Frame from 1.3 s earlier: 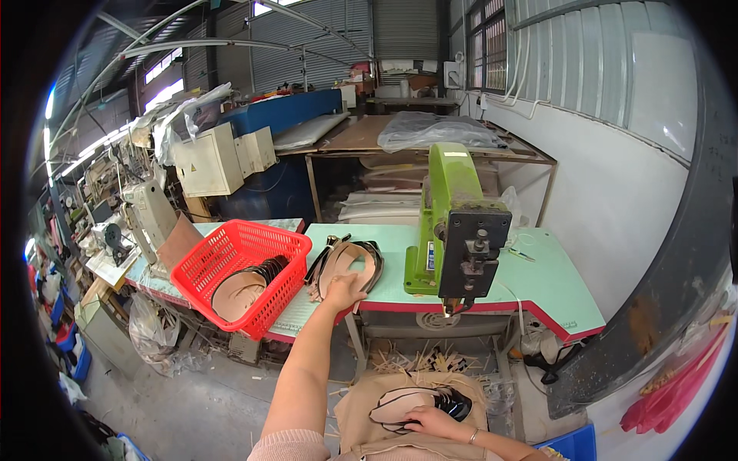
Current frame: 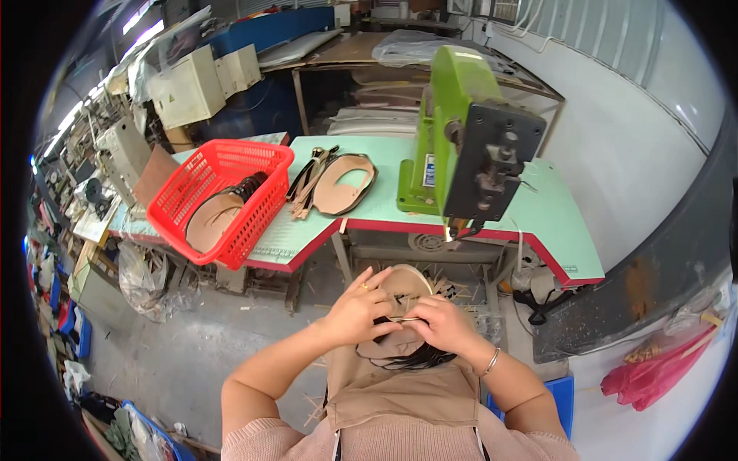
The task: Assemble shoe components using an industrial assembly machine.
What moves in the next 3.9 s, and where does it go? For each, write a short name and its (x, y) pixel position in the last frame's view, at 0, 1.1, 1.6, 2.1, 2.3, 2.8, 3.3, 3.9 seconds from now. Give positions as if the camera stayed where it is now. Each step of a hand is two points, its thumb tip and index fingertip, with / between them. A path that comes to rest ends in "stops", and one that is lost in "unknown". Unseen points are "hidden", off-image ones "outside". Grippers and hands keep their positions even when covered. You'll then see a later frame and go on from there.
black shoe upper with tan lining: (402, 302) (463, 271) (460, 273) (448, 275) (445, 275) (449, 276) (410, 312) (337, 188)
left hand: (396, 328)/(386, 314) (442, 257)/(427, 247) (443, 254)/(430, 241) (438, 252)/(431, 236) (436, 254)/(430, 238) (441, 253)/(433, 237) (403, 343)/(420, 312) (330, 203)/(332, 199)
right hand: (410, 323)/(412, 318) (458, 254)/(462, 249) (460, 250)/(463, 245) (453, 257)/(460, 252) (453, 259)/(462, 255) (457, 257)/(469, 252) (422, 292)/(424, 294) (384, 362)/(391, 358)

